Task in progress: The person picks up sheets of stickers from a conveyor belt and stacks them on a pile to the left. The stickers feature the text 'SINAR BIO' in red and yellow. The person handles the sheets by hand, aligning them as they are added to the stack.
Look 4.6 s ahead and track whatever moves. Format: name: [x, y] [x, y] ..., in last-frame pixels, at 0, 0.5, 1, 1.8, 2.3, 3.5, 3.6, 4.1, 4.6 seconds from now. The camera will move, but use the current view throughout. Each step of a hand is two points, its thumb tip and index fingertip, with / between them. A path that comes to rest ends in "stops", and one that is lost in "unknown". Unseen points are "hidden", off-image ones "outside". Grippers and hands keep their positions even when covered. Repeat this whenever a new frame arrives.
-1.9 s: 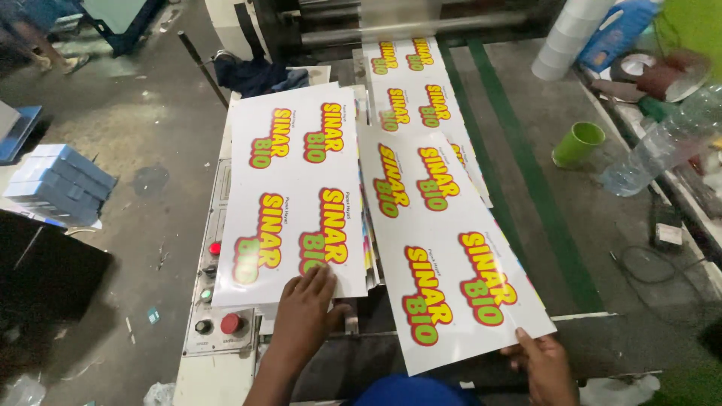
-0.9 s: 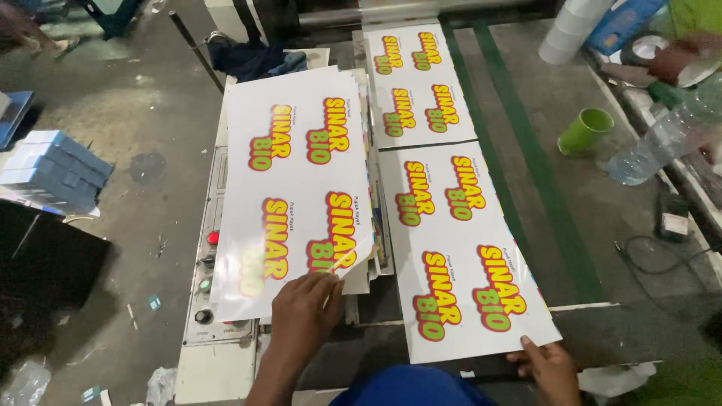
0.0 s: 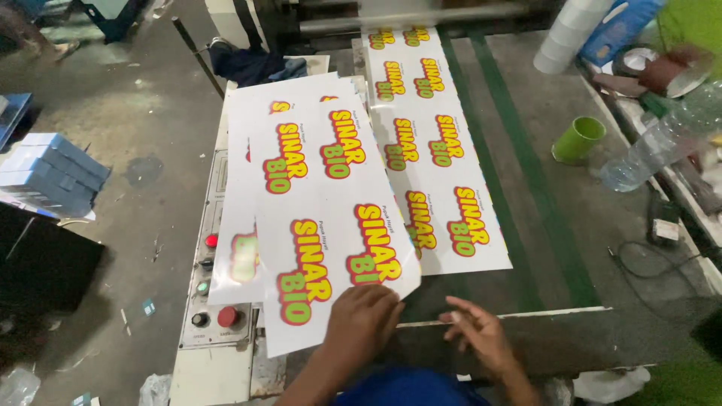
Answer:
SINAR BIO sticker sheet: [322, 203] [373, 225] [446, 233] [452, 249] [438, 212] [420, 121] stops
SINAR BIO sticker sheet: [239, 197] [239, 197] [239, 197] [303, 177] [286, 189] [405, 224] [422, 228] [457, 249] [457, 247]
left hand: [397, 308]/[393, 300] [374, 301]/[367, 284] [341, 312]/[325, 272] [333, 279]/[327, 275] [339, 281]/[333, 281] [344, 288]/[335, 267] [340, 296]/[326, 265] [319, 276]/[316, 269] [327, 284]/[321, 281]
right hand: [457, 316]/[449, 301] [478, 315]/[470, 316] [531, 333]/[525, 330] [532, 349]/[529, 345] [509, 296]/[505, 295] [502, 317]/[496, 312] [513, 322]/[507, 319] [539, 346]/[537, 340] [533, 348]/[530, 343]

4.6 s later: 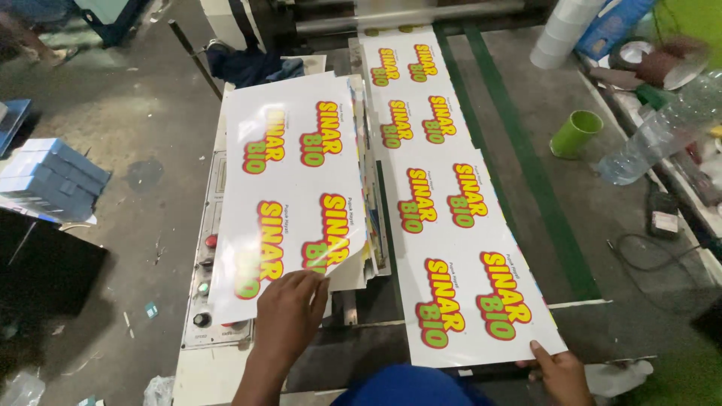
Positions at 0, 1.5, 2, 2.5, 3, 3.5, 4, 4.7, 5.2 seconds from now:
SINAR BIO sticker sheet: [453, 245] [376, 153] [376, 153] [376, 153] [376, 153] [376, 153] [376, 153] hidden hidden
SINAR BIO sticker sheet: [292, 183] [337, 226] [390, 235] [428, 241] [457, 246] [451, 226] [425, 171] [440, 111] [440, 111]
SINAR BIO sticker sheet: hidden [235, 196] [235, 196] [235, 196] [235, 196] [235, 196] [271, 154] [316, 190] [459, 238]
left hand: [325, 284]/[319, 282] [383, 319]/[375, 300] [186, 325]/[177, 325] [205, 325]/[192, 327] [192, 314]/[166, 316] [320, 303]/[315, 288] [305, 286]/[303, 275] [395, 307]/[390, 293] [390, 310]/[389, 294]
right hand: [532, 344]/[530, 339] [458, 311]/[453, 309] unknown

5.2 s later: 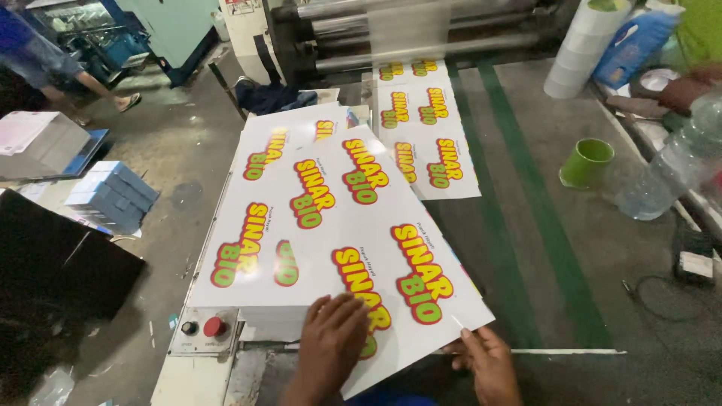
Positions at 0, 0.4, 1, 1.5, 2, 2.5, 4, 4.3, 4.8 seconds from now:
SINAR BIO sticker sheet: [359, 237] [432, 232] [411, 227] [380, 72] stops
SINAR BIO sticker sheet: [262, 197] [262, 197] [277, 186] [270, 187] [324, 210] [409, 229] [337, 82] stops
SINAR BIO sticker sheet: hidden hidden hidden hidden [233, 178] [233, 178] [258, 188] [314, 208] [390, 222]
left hand: [369, 328]/[368, 311] [319, 311]/[312, 291] [306, 291]/[306, 282] [295, 276]/[291, 266] [410, 333]/[406, 313] [335, 305]/[324, 277] [357, 306]/[354, 297] [419, 342]/[412, 325] [337, 307]/[331, 286]
right hand: [464, 332]/[457, 330] [516, 355]/[512, 346] [504, 339]/[502, 333] [490, 296]/[491, 287] [432, 318]/[427, 318] [511, 344]/[508, 338] [483, 329]/[485, 317] [438, 336]/[425, 323] [506, 342]/[502, 335]

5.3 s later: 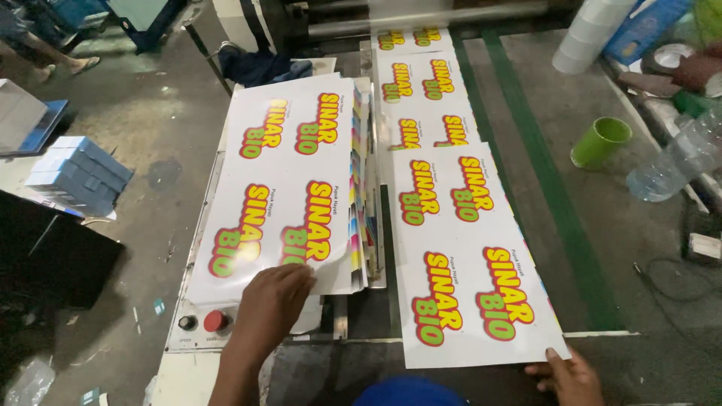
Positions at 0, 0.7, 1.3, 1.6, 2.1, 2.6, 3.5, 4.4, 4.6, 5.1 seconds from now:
SINAR BIO sticker sheet: [457, 239] [440, 230] [411, 64] stops
SINAR BIO sticker sheet: [282, 175] [286, 185] [289, 202] [344, 219] [393, 227] [458, 247] [436, 221] [401, 68] stops
SINAR BIO sticker sheet: hidden hidden [265, 183] [265, 183] [265, 183] [265, 183] [276, 197] [358, 229] [376, 228] [445, 238]
left hand: [312, 290]/[310, 280] [329, 291]/[325, 284] [358, 307]/[355, 300] [430, 339]/[427, 326] [353, 298]/[347, 281] [319, 298]/[311, 277] [330, 292]/[327, 283] [440, 355]/[434, 335] [418, 347]/[413, 318] [329, 301]/[315, 269]
right hand: [550, 351]/[546, 341] [531, 340]/[532, 331] [504, 319]/[505, 305] [449, 334]/[439, 316] [499, 324]/[491, 321] [551, 349]/[549, 343] [513, 310]/[511, 307] [456, 331]/[446, 330] [470, 326]/[459, 326] [538, 342]/[531, 337]

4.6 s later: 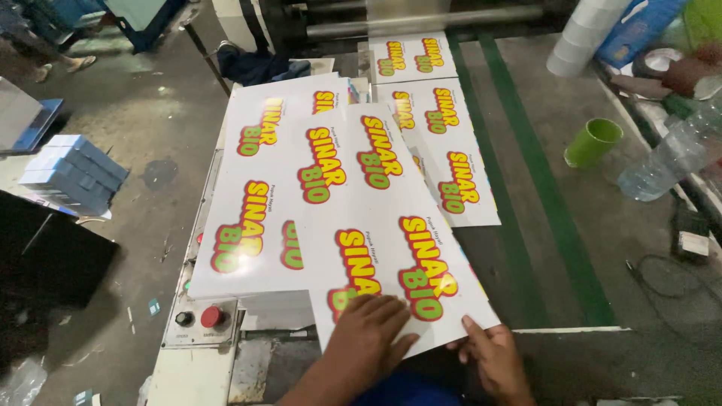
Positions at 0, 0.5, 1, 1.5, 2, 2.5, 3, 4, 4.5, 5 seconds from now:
SINAR BIO sticker sheet: [370, 212] [439, 231] [457, 242] [421, 218] [405, 52] stops
SINAR BIO sticker sheet: [269, 173] [269, 173] [280, 170] [273, 186] [285, 195] [346, 216] [424, 224] [444, 234] [433, 199] [409, 84]
SINAR BIO sticker sheet: hidden hidden hidden [197, 242] [197, 242] [197, 242] [197, 242] [274, 171] [268, 171] [299, 185]
left hand: [412, 340]/[408, 313] [325, 296]/[311, 264] [302, 268]/[298, 262] [320, 285]/[317, 278] [352, 305]/[349, 297] [432, 350]/[424, 327] [334, 292]/[325, 261] [289, 259]/[285, 252] [270, 250]/[264, 246] [366, 292]/[361, 287]
right hand: [463, 322]/[453, 322] [531, 339]/[524, 335] [547, 357]/[541, 355] [507, 316]/[504, 314] [509, 313]/[517, 301] [447, 328]/[444, 338] [514, 335]/[508, 333] [517, 334]/[514, 331] [504, 295]/[504, 290] [461, 314]/[454, 298]

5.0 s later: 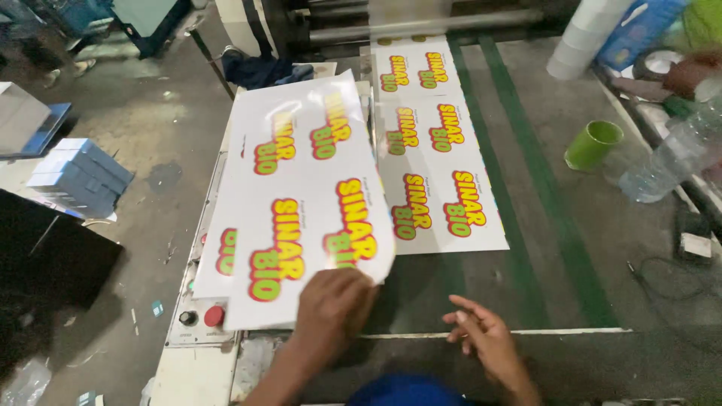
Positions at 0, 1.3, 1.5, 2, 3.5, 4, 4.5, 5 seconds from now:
SINAR BIO sticker sheet: [305, 186] [457, 242] [455, 241] [433, 204] [417, 105] stops
SINAR BIO sticker sheet: [217, 239] [284, 170] [283, 171] [279, 172] [427, 219] [459, 242] [436, 212] [425, 178]
SINAR BIO sticker sheet: hidden hidden hidden [319, 259] [319, 259] [280, 177] [289, 184] [300, 195]
left hand: [370, 291]/[364, 287] [316, 280]/[315, 271] [310, 272]/[306, 266] [285, 258]/[280, 249] [331, 300]/[323, 267] [308, 271]/[304, 265] [322, 283]/[319, 276] [352, 303]/[347, 297]
right hand: [464, 314]/[457, 298] [546, 345]/[545, 340] [541, 345]/[540, 338] [501, 284]/[498, 287] [522, 326]/[515, 322] [546, 347]/[544, 341] [508, 303]/[508, 302] [501, 309]/[504, 296]

